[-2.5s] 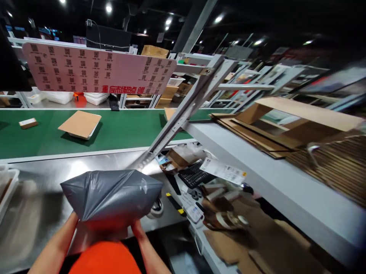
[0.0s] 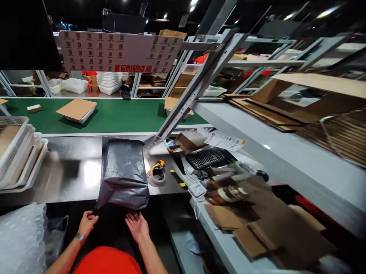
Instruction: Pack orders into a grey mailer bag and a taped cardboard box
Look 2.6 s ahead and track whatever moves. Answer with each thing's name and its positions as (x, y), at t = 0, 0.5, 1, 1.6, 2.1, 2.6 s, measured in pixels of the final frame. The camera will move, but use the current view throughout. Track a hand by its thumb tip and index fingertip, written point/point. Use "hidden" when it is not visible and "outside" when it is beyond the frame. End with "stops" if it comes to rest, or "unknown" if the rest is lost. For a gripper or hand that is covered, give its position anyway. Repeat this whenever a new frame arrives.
left hand: (99, 212)/(94, 211) (100, 202)/(102, 195) (86, 212)/(90, 212) (85, 206)/(86, 212) (87, 204)/(87, 212) (88, 205)/(85, 210)
right hand: (139, 207)/(136, 209) (139, 181)/(130, 178) (141, 208)/(142, 210) (156, 217)/(156, 221) (133, 200)/(132, 191) (132, 208)/(134, 210)

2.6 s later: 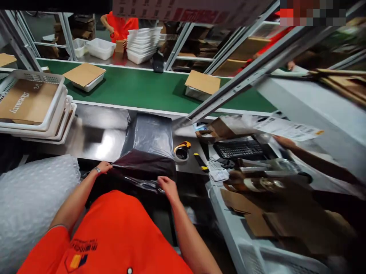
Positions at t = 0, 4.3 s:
left hand: (113, 167)/(110, 170) (118, 166)/(128, 161)
right hand: (155, 176)/(155, 178) (184, 164)/(189, 169)

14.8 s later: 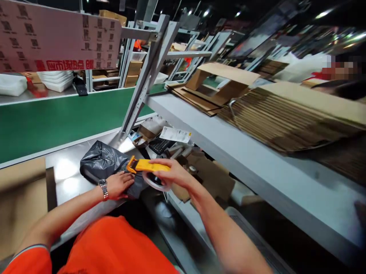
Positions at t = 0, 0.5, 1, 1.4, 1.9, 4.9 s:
grey mailer bag parcel: (108, 166) (115, 173) (113, 192) (101, 173) (100, 167) hidden
yellow tape dispenser: (152, 172) (155, 197) (154, 179) (142, 162) (135, 193) (138, 190)
left hand: (128, 196)/(136, 181) (92, 174)/(96, 152) (95, 211)/(89, 189) (93, 162)/(81, 153) (86, 154)/(77, 164) unknown
right hand: (151, 173)/(145, 164) (158, 204)/(158, 196) (161, 181)/(156, 176) (146, 158)/(140, 155) (140, 191)/(137, 191) (149, 191)/(137, 180)

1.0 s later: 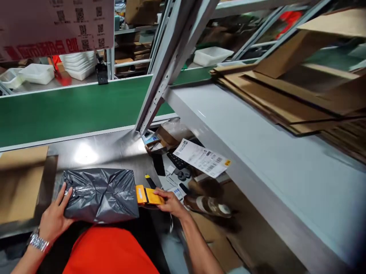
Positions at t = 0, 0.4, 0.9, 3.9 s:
grey mailer bag parcel: (101, 196) (96, 172) (100, 164) hidden
yellow tape dispenser: (150, 198) (143, 172) (129, 203) (118, 208)
left hand: (74, 211)/(74, 187) (82, 161)/(76, 149) (84, 150)/(75, 157) unknown
right hand: (158, 205)/(155, 195) (147, 170)/(143, 163) (134, 203)/(132, 201) (131, 214)/(119, 197)

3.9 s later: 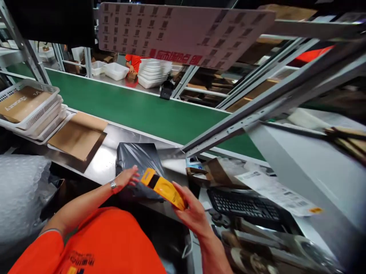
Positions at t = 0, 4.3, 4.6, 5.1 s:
yellow tape dispenser: (163, 190) hidden (145, 192) (112, 194)

